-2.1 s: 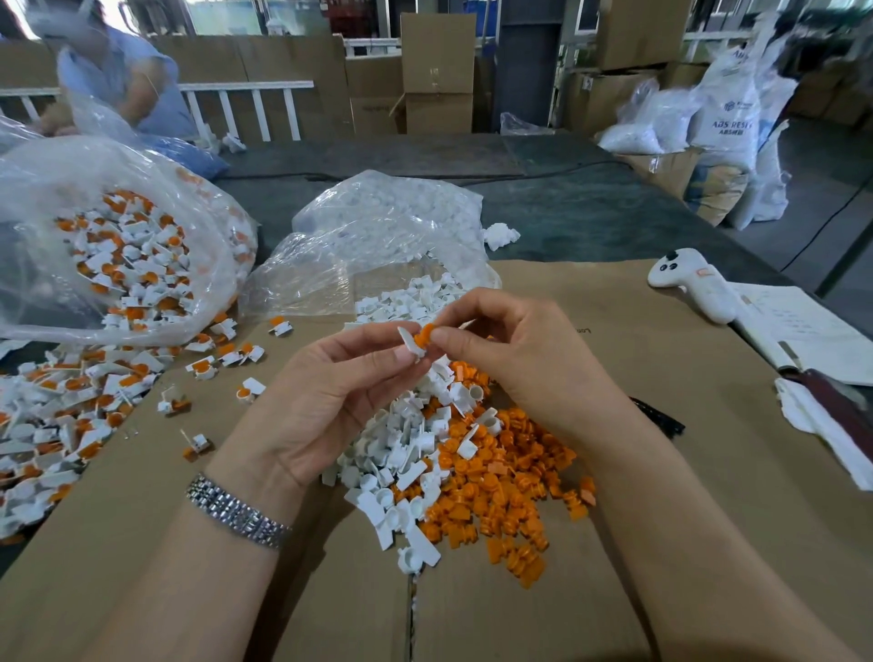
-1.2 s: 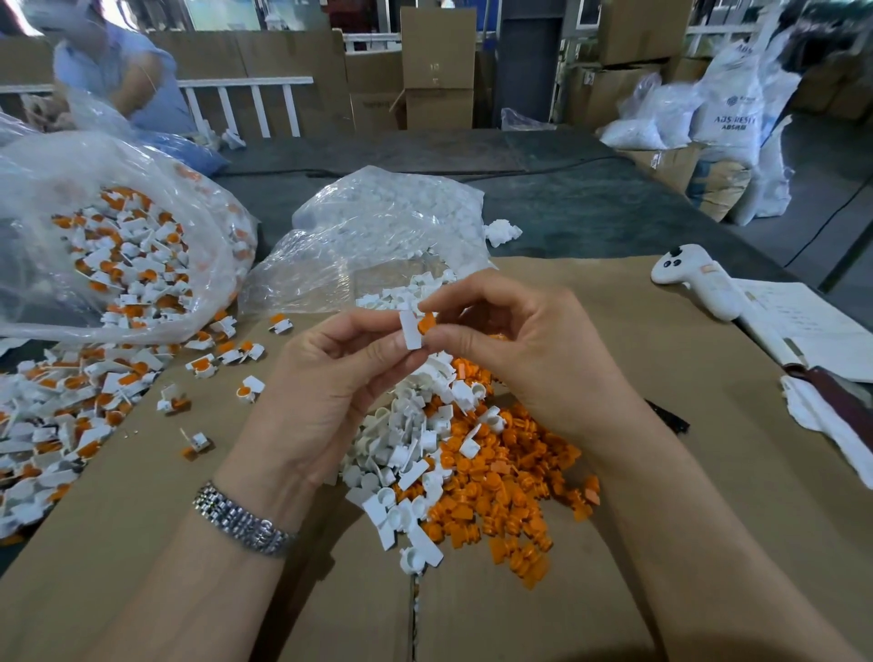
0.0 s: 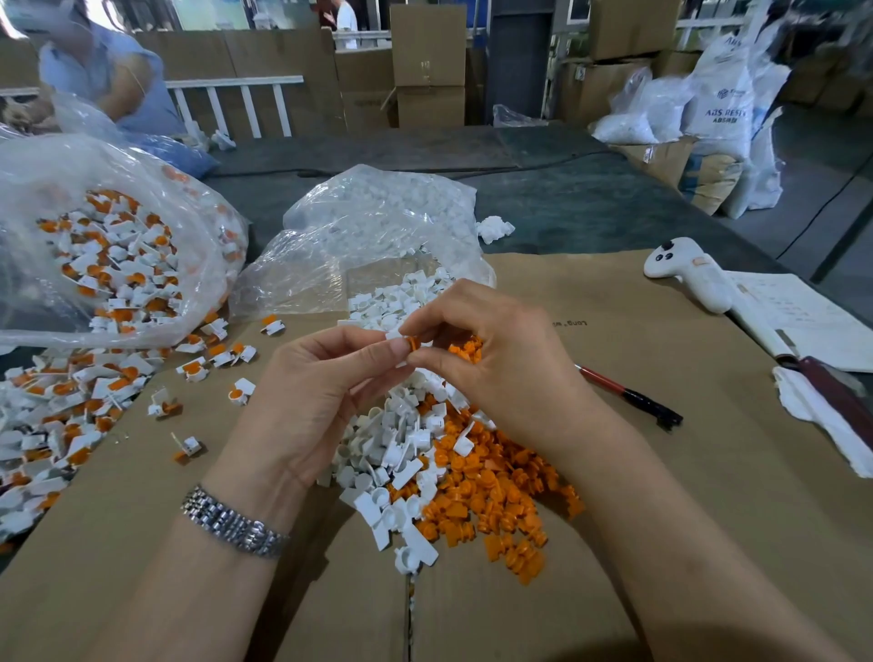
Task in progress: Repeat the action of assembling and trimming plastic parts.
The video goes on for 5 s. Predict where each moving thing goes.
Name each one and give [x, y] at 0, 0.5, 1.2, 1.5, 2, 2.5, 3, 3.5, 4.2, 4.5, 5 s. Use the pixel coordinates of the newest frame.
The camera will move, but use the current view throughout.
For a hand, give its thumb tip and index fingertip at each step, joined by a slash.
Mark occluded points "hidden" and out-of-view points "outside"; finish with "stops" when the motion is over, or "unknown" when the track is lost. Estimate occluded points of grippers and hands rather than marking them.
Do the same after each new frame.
cutting pliers with wrapped handle: [593, 377] [547, 367] [474, 354] [440, 375] [419, 371] [491, 319] [538, 344] [530, 342] [555, 353] [571, 360] [607, 376]
white plastic clip: [396, 336] [389, 349] [375, 332] [376, 335] [376, 344] [319, 331] [178, 399] stops
orange plastic cap: [412, 343] [401, 340] [388, 319] [388, 322] [383, 330] [329, 321] hidden hidden hidden hidden hidden
white plastic clip: hidden hidden hidden hidden hidden hidden hidden hidden [363, 340] [376, 362] [378, 383]
orange plastic cap: hidden hidden hidden hidden hidden hidden hidden hidden hidden [458, 342] [431, 357]
left hand: [402, 352]/[400, 350] [396, 347]/[395, 339] [387, 321]/[384, 317] [388, 323]/[376, 322] [386, 339]/[383, 341] [311, 312]/[317, 316] [329, 353]/[346, 334] [354, 349]/[361, 346] [368, 350]/[368, 337] [403, 359]/[417, 357] [406, 358]/[412, 358]
right hand: [411, 354]/[407, 329] [514, 351]/[551, 344] [475, 371]/[469, 376] [416, 377]/[441, 415] [391, 366]/[448, 405] [476, 298]/[491, 353] [515, 360]/[556, 358] [507, 351]/[528, 329] [485, 354]/[480, 342] [465, 341]/[456, 332] [432, 347]/[435, 336]

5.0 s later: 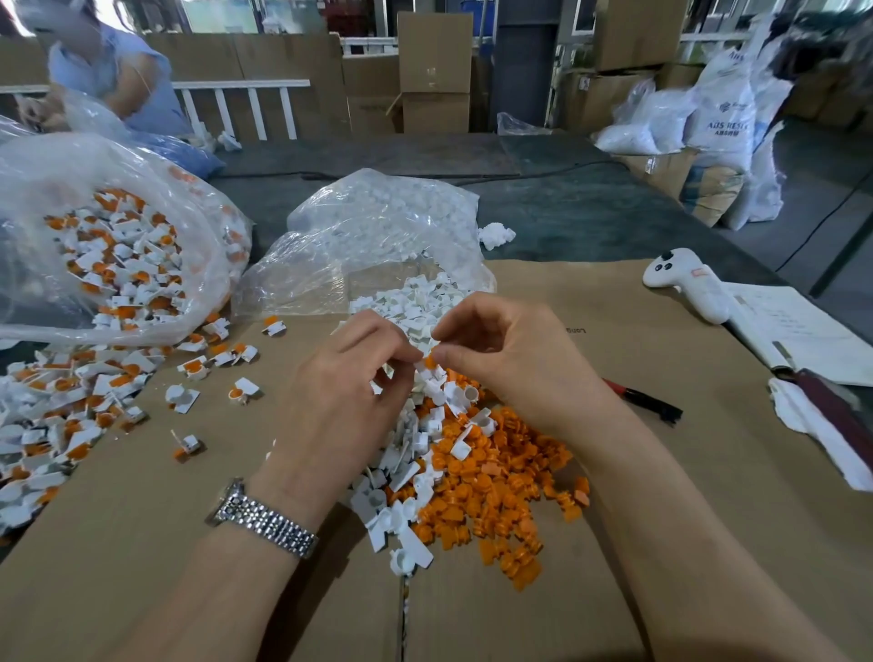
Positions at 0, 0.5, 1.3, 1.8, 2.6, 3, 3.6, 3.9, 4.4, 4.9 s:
cutting pliers with wrapped handle: [612, 386] [612, 386] [612, 386] [612, 386] [544, 333] [442, 360] [422, 360] [422, 356] [551, 332] [539, 364]
white plastic clip: [378, 385] [418, 346] [406, 333] [401, 332] [369, 337] [376, 329] [376, 337] [370, 328] [306, 345] hidden
orange plastic cap: [431, 360] [428, 350] [422, 331] [418, 337] [388, 325] [397, 320] [390, 320] [386, 317] [318, 335] hidden
left hand: [406, 361]/[412, 361] [410, 350]/[412, 335] [400, 345]/[410, 321] [409, 343]/[412, 338] [383, 323]/[383, 318] [392, 319]/[382, 321] [385, 326]/[380, 329] [372, 316]/[376, 322] [306, 321]/[308, 331] [342, 341]/[332, 363]
right hand: [433, 351]/[435, 340] [429, 341]/[426, 333] [427, 344]/[423, 316] [419, 349]/[416, 323] [526, 343]/[530, 363] [427, 373]/[436, 407] [392, 362]/[438, 415] [391, 355]/[428, 411] [526, 347]/[564, 356] [508, 371]/[526, 349]

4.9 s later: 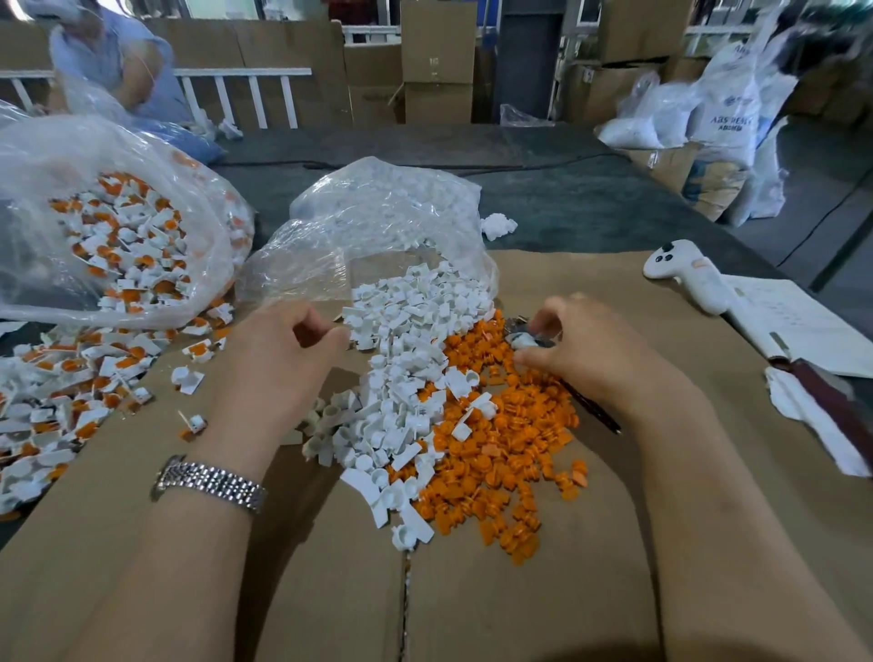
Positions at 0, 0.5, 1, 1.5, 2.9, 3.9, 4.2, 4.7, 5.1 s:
cutting pliers with wrapped handle: [540, 349] [605, 368] [605, 368] [605, 368] [605, 368] [605, 368] [580, 349] [544, 321] [461, 340]
white plastic clip: [292, 437] [281, 467] [367, 343] [425, 341] [408, 318] [413, 327] [404, 316] [397, 316] [397, 304]
orange plastic cap: hidden hidden [500, 350] [434, 347] [425, 311] [426, 327] [416, 316] [405, 307] [407, 299]
left hand: [346, 325]/[336, 346] [305, 451]/[317, 398] [380, 355]/[387, 336] [426, 354]/[436, 322] [411, 322]/[417, 301] [419, 337]/[416, 343] [409, 318]/[414, 324] [402, 313]/[401, 315] [406, 305]/[398, 318]
right hand: [509, 357]/[527, 337] [504, 396]/[493, 380] [497, 347]/[487, 343] [440, 340]/[428, 332] [432, 326]/[425, 302] [426, 341]/[422, 317] [461, 326]/[471, 296] [532, 343]/[549, 359] [457, 360]/[461, 393]

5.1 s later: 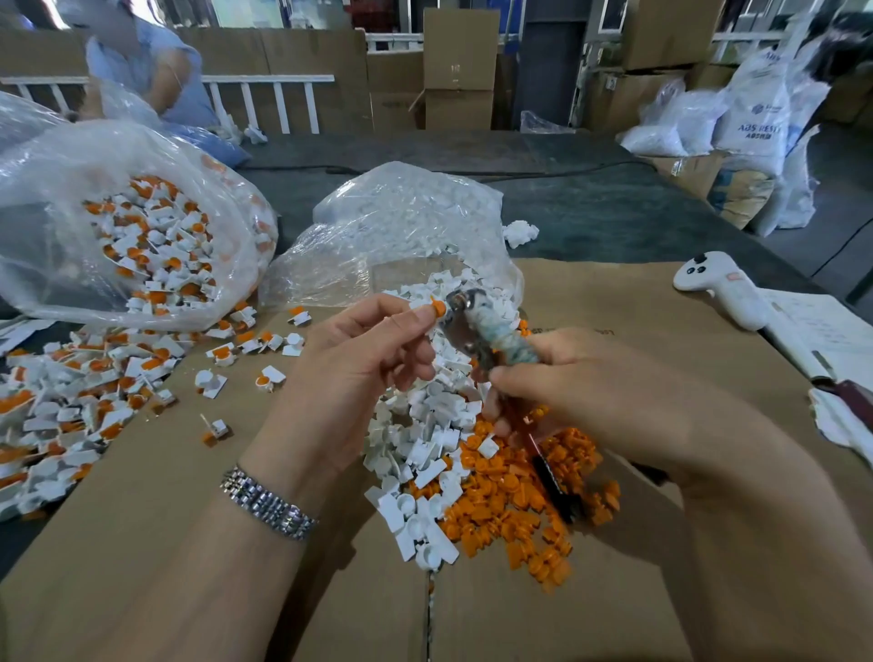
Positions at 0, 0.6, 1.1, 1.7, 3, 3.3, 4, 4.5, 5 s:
cutting pliers with wrapped handle: [498, 355] [485, 360] [472, 351] [578, 320] [639, 387] stops
white plastic clip: [428, 314] [426, 317] [422, 323] [301, 330] hidden hidden hidden hidden hidden
white plastic clip: hidden hidden hidden hidden [431, 358] [439, 362] [451, 357] [442, 352] [441, 339]
left hand: [437, 315]/[428, 328] [431, 318]/[424, 335] [419, 314]/[424, 335] [305, 324]/[303, 311] [431, 341]/[430, 347] [443, 342]/[437, 352] [449, 339]/[441, 358] [446, 340]/[441, 352] [453, 355]/[441, 349]
right hand: [488, 373]/[490, 407] [467, 368]/[480, 417] [437, 356]/[473, 410] [546, 328]/[587, 355] [524, 389]/[525, 386] [527, 378]/[522, 376] [467, 339]/[470, 334] [462, 358]/[453, 333] [458, 354]/[454, 331]

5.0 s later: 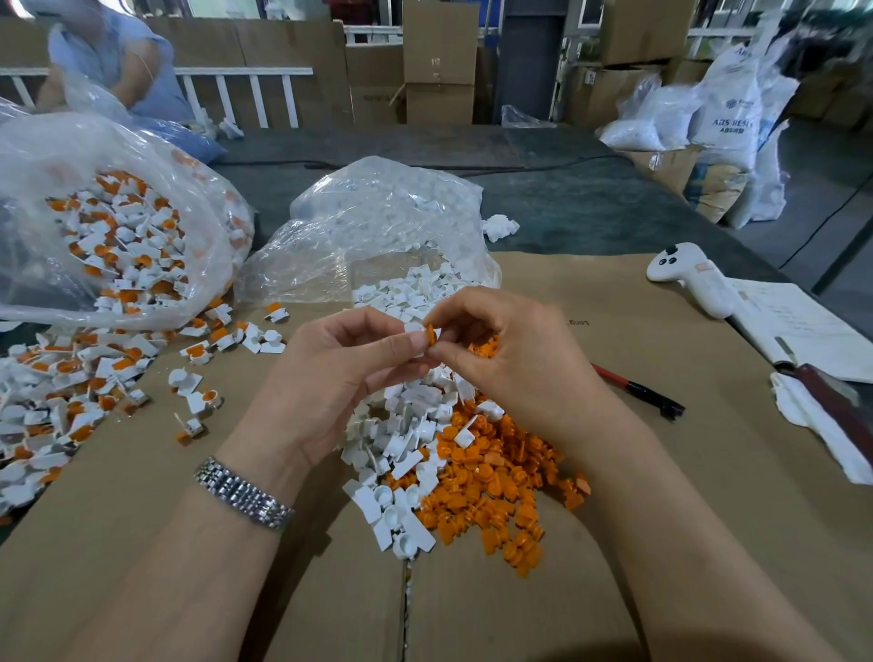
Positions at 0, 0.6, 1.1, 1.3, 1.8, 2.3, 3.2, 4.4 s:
cutting pliers with wrapped handle: [608, 375] [547, 354] [482, 340] [463, 347] [444, 340] [504, 315] [519, 332] [519, 332]
white plastic clip: [415, 332] [404, 334] [402, 318] [403, 320] [395, 319] [392, 307] hidden hidden
orange plastic cap: [431, 334] [414, 323] [409, 306] [411, 307] [400, 305] [398, 295] hidden hidden
left hand: [426, 347]/[415, 341] [413, 333]/[408, 328] [404, 308]/[403, 308] [406, 310]/[401, 313] [396, 320]/[393, 325] [376, 301]/[391, 310] [356, 392]/[359, 374] [393, 353]/[410, 343]
right hand: [432, 346]/[428, 324] [536, 368]/[569, 377] [463, 350]/[473, 382] [435, 357]/[464, 397] [418, 353]/[467, 392] [476, 309]/[490, 363] [498, 388]/[508, 370] [455, 331]/[453, 329]

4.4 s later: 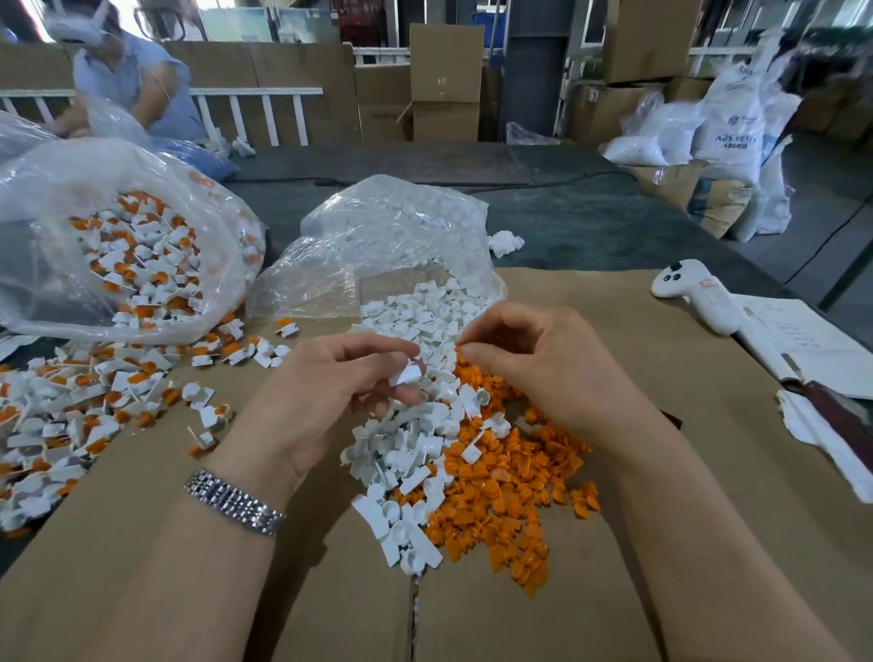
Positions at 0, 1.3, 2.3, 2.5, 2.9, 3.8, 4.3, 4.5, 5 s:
cutting pliers with wrapped handle: [525, 348] [525, 348] [525, 348] [532, 352] [546, 360] [463, 365] [455, 362] [455, 361] [561, 332]
white plastic clip: [406, 373] [416, 342] [421, 348] [418, 345] [410, 341] [406, 338] [405, 340] [392, 328] hidden
orange plastic cap: [461, 352] [433, 336] [435, 352] [428, 344] [421, 335] [414, 326] [411, 332] [399, 317] hidden
left hand: [402, 369]/[418, 359] [409, 345]/[433, 329] [434, 358]/[429, 367] [429, 350]/[423, 355] [421, 340]/[418, 345] [409, 330]/[408, 341] [408, 341]/[408, 351] [392, 321]/[398, 337] [341, 351]/[348, 330]
right hand: [463, 349]/[460, 347] [447, 357]/[434, 316] [433, 358]/[423, 331] [481, 348]/[490, 316] [536, 384]/[560, 390] [449, 383]/[461, 426] [428, 379]/[472, 416] [431, 366]/[449, 410] [539, 343]/[577, 360]

